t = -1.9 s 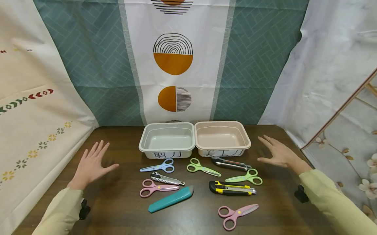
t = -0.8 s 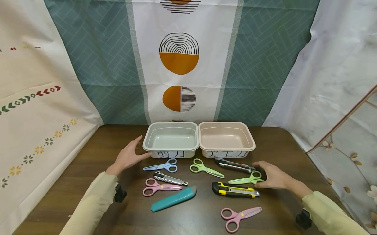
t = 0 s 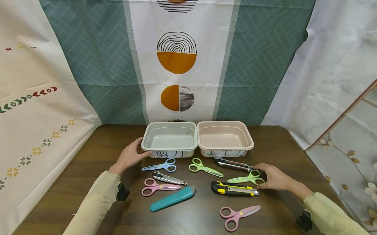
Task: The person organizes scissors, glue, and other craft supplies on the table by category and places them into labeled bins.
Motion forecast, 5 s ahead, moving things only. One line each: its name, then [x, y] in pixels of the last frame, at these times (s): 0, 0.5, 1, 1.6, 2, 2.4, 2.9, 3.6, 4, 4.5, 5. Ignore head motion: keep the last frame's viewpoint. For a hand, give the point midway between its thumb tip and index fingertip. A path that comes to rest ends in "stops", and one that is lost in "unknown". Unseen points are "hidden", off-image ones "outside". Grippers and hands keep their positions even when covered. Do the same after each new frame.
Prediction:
light green safety scissors: [247, 178] [248, 178] [249, 178] [248, 175] [246, 172] [241, 164] [225, 157] [205, 145] [199, 139] [194, 136] [188, 136]
right hand: [253, 178] [254, 179] [256, 180] [255, 176] [253, 173] [246, 166] [230, 158] [211, 145] [203, 140] [199, 137] [192, 135]

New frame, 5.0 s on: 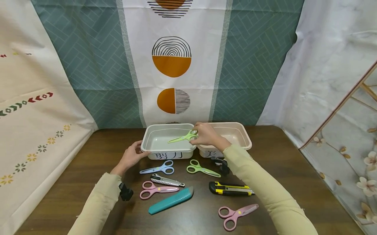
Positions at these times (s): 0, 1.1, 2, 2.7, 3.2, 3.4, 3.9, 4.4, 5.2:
light green safety scissors: [185, 137] [185, 140] [177, 148] stops
right hand: [189, 137] [184, 139] [178, 137] [186, 139] [194, 145] [197, 149] [202, 162] [204, 171] [206, 175]

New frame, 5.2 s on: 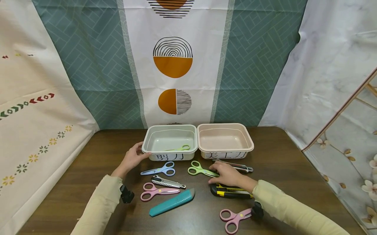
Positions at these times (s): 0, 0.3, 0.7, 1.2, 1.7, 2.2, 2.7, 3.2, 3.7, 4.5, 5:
light green safety scissors: [203, 171] [203, 171] [203, 171] [202, 172] [202, 175] [202, 173] [202, 161] [201, 153] [195, 139] [185, 136] [182, 135]
right hand: [207, 176] [208, 175] [208, 176] [208, 176] [209, 177] [210, 174] [210, 163] [210, 154] [205, 142] [194, 140] [189, 140]

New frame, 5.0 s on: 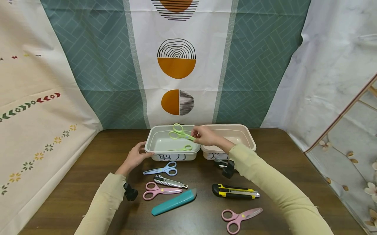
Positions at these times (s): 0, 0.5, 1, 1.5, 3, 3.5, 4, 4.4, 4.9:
light green safety scissors: [185, 135] [182, 135] [178, 138] [176, 143] [175, 149] stops
right hand: [192, 140] [187, 140] [184, 143] [183, 145] [184, 145] [190, 146] [197, 154] [207, 161] [221, 169]

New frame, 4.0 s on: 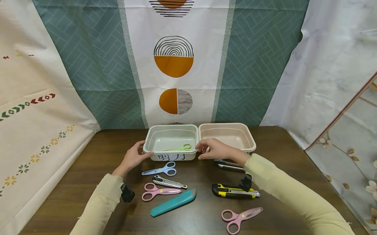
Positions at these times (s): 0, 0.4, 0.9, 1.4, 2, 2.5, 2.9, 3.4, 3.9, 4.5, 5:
pink safety scissors: [240, 217] [240, 217] [240, 217] [240, 217] [240, 217] [240, 217] [240, 216] [238, 212] [234, 206] [228, 195] [219, 184]
right hand: [195, 154] [205, 162] [219, 169] [228, 178] [242, 198] [246, 215] [247, 217] [245, 214] [241, 206] [234, 195] [226, 184]

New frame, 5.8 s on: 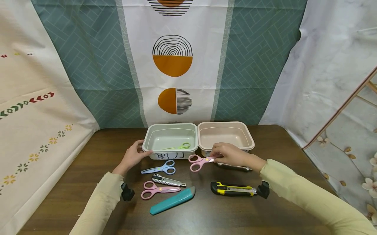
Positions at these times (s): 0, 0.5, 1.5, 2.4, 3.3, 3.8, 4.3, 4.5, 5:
pink safety scissors: [204, 161] [197, 151] [186, 139] [175, 139] [172, 141] stops
right hand: [210, 161] [203, 151] [192, 139] [180, 138] [176, 140] [173, 141] [175, 143] [174, 144] [172, 150]

